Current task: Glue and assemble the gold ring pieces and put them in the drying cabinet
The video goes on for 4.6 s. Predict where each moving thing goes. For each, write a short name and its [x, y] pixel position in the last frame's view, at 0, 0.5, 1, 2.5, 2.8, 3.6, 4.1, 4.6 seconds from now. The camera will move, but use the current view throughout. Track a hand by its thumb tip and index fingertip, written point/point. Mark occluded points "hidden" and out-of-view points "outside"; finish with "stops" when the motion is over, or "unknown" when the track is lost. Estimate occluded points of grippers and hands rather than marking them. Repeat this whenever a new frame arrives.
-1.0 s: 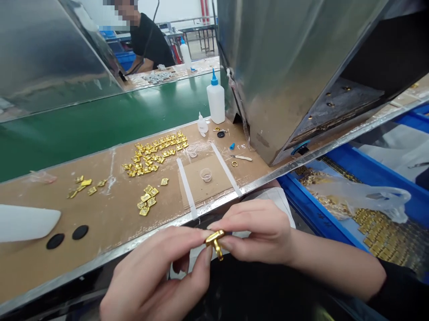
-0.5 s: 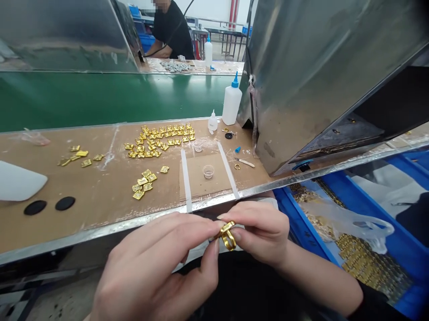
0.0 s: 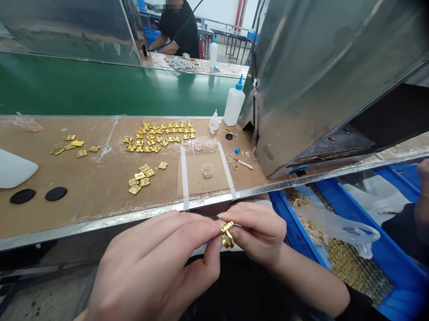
gold ring with square top: [227, 234] [226, 238] [219, 216] [183, 213] [199, 220] [206, 227] [204, 236] [208, 247]
left hand: [230, 254]/[231, 235] [203, 239]/[222, 245] [205, 234]/[215, 212] [177, 209]/[196, 219] [193, 215]/[205, 220] [203, 220]/[212, 224] [186, 235]/[196, 237] [201, 239]/[200, 247]
right hand: [224, 236]/[217, 217] [224, 240]/[217, 218] [217, 217]/[208, 215] [215, 232]/[211, 213] [203, 242]/[207, 208] [215, 234]/[216, 223] [219, 239]/[212, 228] [216, 259]/[214, 244]

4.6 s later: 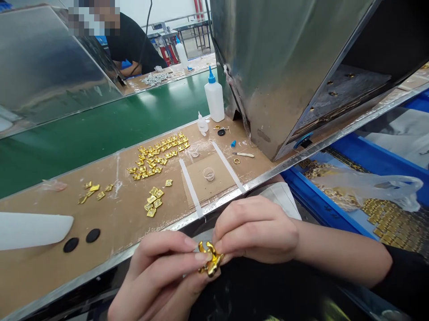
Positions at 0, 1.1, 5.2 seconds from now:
left hand: [204, 251]/[204, 259] [205, 267]/[206, 264] unknown

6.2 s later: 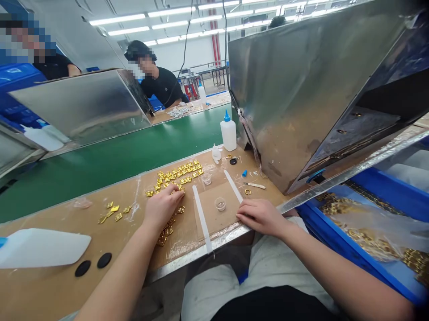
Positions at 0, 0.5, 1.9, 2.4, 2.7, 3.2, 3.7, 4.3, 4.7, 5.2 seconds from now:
gold square ring top: [182, 209] [182, 209] [193, 174] [191, 176] [192, 175] [194, 174] [196, 172] [197, 172] [198, 183] [203, 190]
left hand: [181, 194]/[183, 199] [183, 208]/[179, 208] [197, 174]/[197, 168] [196, 179]/[192, 170] unknown
right hand: [239, 216]/[240, 219] [239, 216]/[239, 219] [243, 190]/[248, 191] [236, 185]/[243, 188] [227, 173]/[233, 173] [222, 165]/[227, 170] [207, 176]/[219, 182] [211, 173]/[218, 177] [211, 174]/[219, 177] [212, 170]/[221, 173]

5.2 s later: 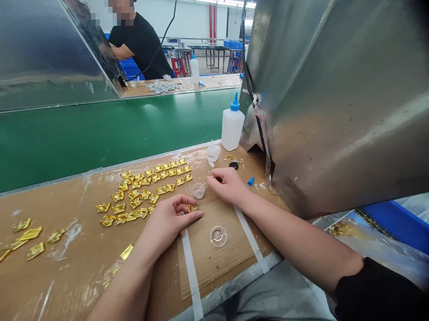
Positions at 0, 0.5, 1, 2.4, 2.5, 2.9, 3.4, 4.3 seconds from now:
thin glue applicator stick: [204, 185] [196, 201] stops
right hand: [207, 179]/[221, 186] [199, 196]/[214, 200] [198, 197]/[213, 202] [204, 187]/[218, 191] [201, 191]/[216, 195] [201, 194]/[214, 197] [203, 194]/[214, 197] [200, 196]/[214, 198]

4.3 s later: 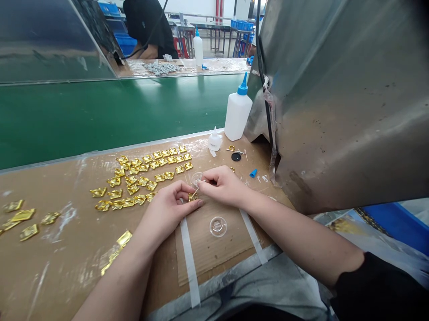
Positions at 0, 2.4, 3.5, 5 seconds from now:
right hand: [200, 186]/[215, 189] [375, 101]/[375, 97] unknown

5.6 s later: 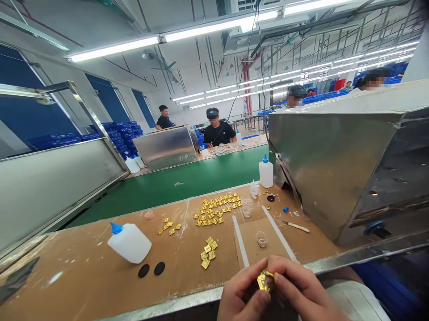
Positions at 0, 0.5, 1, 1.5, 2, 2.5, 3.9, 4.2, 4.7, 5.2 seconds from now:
gold square ring top: [262, 281] [259, 276] [259, 274] [272, 281] [277, 287] [273, 290] [275, 307] [276, 308] [275, 293] [274, 275]
gold open ring band: [269, 275] [270, 277] [276, 283] [279, 285] [282, 293] [275, 298] [281, 309] [281, 310] [282, 296] [278, 279]
left hand: [265, 297]/[264, 263] [257, 273]/[265, 268] [255, 272]/[266, 267] [276, 286]/[275, 273] [281, 295]/[279, 280] [273, 301]/[274, 280] outside/[272, 293] outside/[273, 294] [282, 310]/[268, 280] [274, 281]/[270, 267]
right hand: [273, 278]/[268, 296] [276, 280]/[270, 294] [284, 294]/[276, 295] [289, 295]/[282, 296] [290, 297]/[284, 303] [285, 304]/[276, 301] [294, 320]/[281, 317] outside/[280, 316] [291, 315]/[288, 302] [290, 299]/[279, 289]

